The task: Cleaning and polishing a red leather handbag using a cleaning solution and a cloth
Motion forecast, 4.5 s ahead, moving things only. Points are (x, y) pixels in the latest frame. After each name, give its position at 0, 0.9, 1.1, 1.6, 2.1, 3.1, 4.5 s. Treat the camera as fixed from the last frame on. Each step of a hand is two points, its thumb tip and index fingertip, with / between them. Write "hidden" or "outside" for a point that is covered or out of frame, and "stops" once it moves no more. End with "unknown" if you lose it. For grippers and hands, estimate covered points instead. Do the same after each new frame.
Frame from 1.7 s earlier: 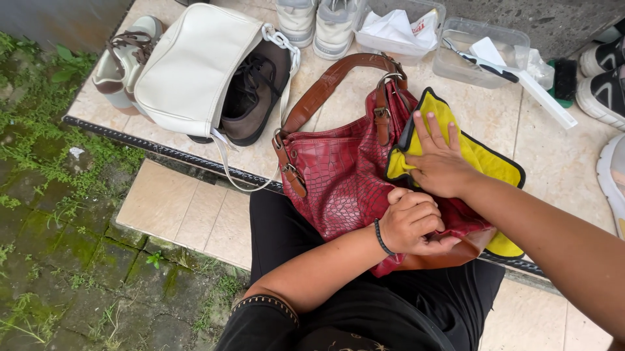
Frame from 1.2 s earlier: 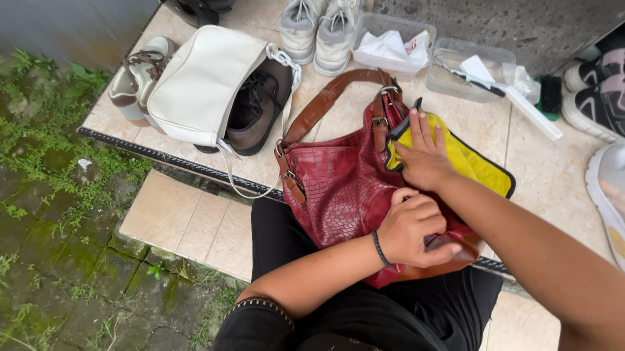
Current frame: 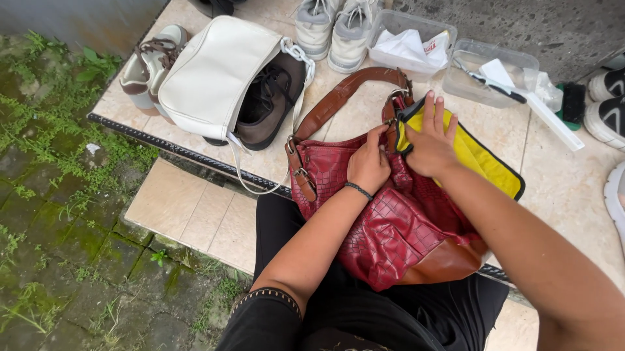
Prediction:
left hand: (379, 150)/(385, 129) (381, 154)/(384, 126) (380, 153)/(384, 127) (377, 151)/(382, 136) (402, 152)/(389, 134) (385, 136)/(386, 136) (385, 136)/(385, 139)
right hand: (416, 153)/(404, 125) (415, 149)/(402, 124) (413, 149)/(401, 122) (421, 167)/(410, 154) (442, 205)/(432, 195) (433, 170)/(421, 163) (404, 152)/(405, 148)

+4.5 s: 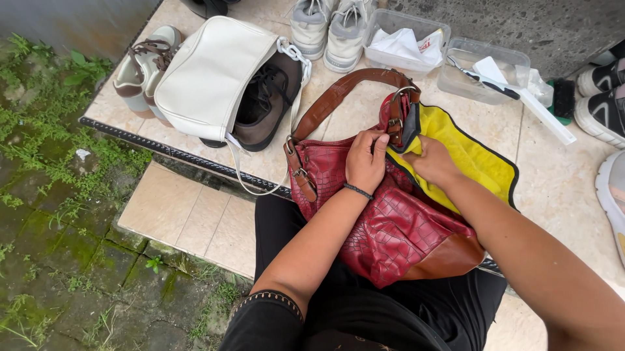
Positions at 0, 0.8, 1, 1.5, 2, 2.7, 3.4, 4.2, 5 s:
right hand: (402, 151)/(403, 147) (404, 151)/(404, 152) (401, 161)/(405, 152) (396, 186)/(407, 157) (420, 168)/(419, 165) (418, 183)/(414, 181) (414, 171)/(401, 162) (407, 186)/(399, 179) (403, 167)/(393, 159)

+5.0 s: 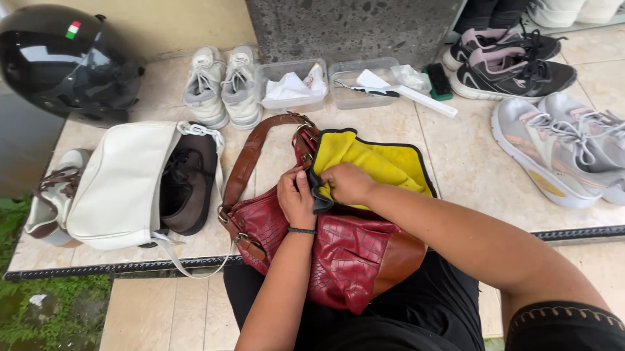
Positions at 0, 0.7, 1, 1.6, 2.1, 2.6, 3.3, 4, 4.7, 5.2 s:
yellow and grey cloth: (371, 168) (377, 173) (375, 175) (378, 172) (375, 168) (381, 163) (381, 157) (371, 149) (390, 161) (368, 149)
right hand: (334, 189)/(324, 185) (339, 200)/(329, 191) (339, 203)/(331, 198) (336, 191)/(328, 181) (333, 184)/(324, 168) (368, 159)/(367, 149) (369, 148)/(357, 133) (326, 151)/(322, 135) (353, 193)/(344, 177) (319, 178)/(315, 149)

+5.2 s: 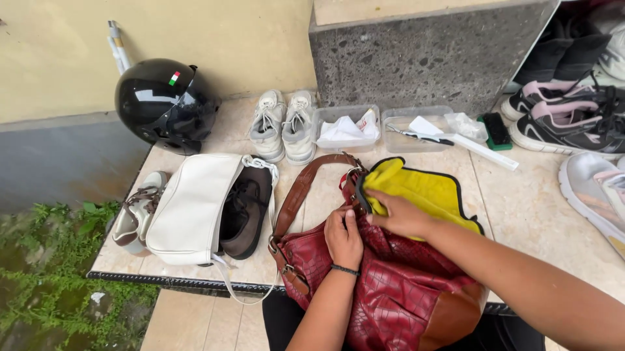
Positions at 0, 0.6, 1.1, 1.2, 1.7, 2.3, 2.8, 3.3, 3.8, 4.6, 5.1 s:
yellow and grey cloth: (420, 195) (419, 198) (432, 208) (425, 202) (445, 211) (424, 191) (487, 219) (467, 212) (493, 237) (458, 216) (477, 236)
right hand: (367, 218)/(365, 190) (355, 207)/(367, 190) (381, 235)/(388, 208) (369, 218)/(377, 196) (420, 249)/(419, 233) (376, 199)/(378, 193) (454, 243)/(453, 232) (415, 224)/(408, 207) (448, 243)/(447, 234) (406, 238)/(406, 218) (470, 236)/(475, 237)

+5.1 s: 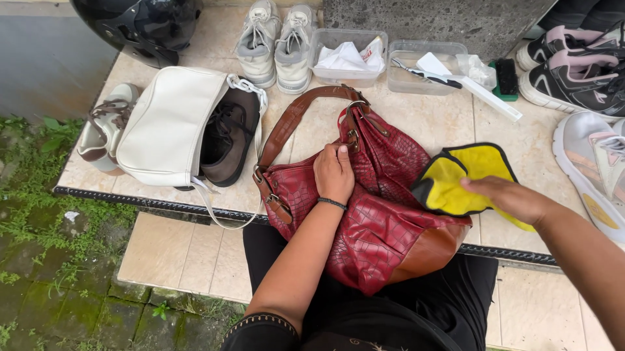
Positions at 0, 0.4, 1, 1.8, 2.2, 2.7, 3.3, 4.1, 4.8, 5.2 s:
red leather handbag: (363, 200) (361, 199) (363, 198) (376, 200) (423, 221) (408, 186) (382, 183) (396, 184) (407, 199) (401, 207)
yellow and grey cloth: (469, 182) (448, 193) (453, 199) (491, 206) (537, 150) (548, 210) (498, 262) (522, 287) (536, 266) (523, 244)
left hand: (343, 148)/(341, 152) (341, 148)/(341, 152) (338, 150)/(342, 148) (373, 138)/(348, 112) (421, 154)/(391, 99) (384, 66)/(336, 14) (363, 14)/(347, 29) (312, 3)/(303, 30) (431, 29)/(380, 50) (440, 94)/(410, 84)
right hand: (464, 180)/(465, 184) (434, 210)/(450, 227) (458, 223)/(450, 218) (538, 195)/(510, 185) (519, 189)/(517, 182) (563, 200)/(604, 167) (484, 261)/(480, 238) (550, 290)/(518, 179) (505, 205)/(488, 206) (481, 181)/(469, 173)

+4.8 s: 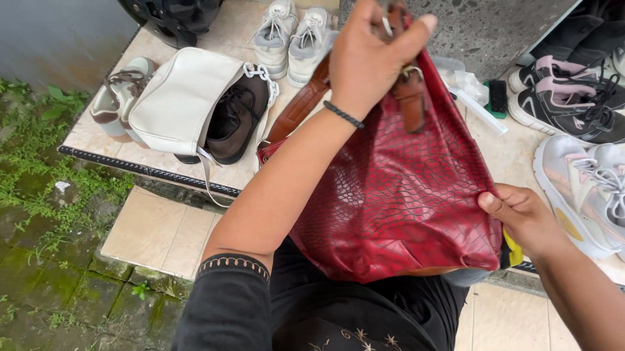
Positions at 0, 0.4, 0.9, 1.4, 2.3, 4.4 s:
red leather handbag: (395, 180) (389, 194) (392, 195) (388, 199) (378, 179) (365, 153)
yellow and grey cloth: (504, 255) (495, 240) (503, 244) (496, 238) (491, 256) hidden
left hand: (430, 22)/(386, 38) (434, 85)/(409, 79) (366, 183)/(350, 148) (309, 164)/(278, 148) (306, 105)/(291, 80) (270, 93)/(282, 74)
right hand: (482, 199)/(468, 200) (464, 180)/(455, 173) (467, 184)/(462, 184) (459, 168)/(465, 170) (487, 194)/(495, 206) unknown

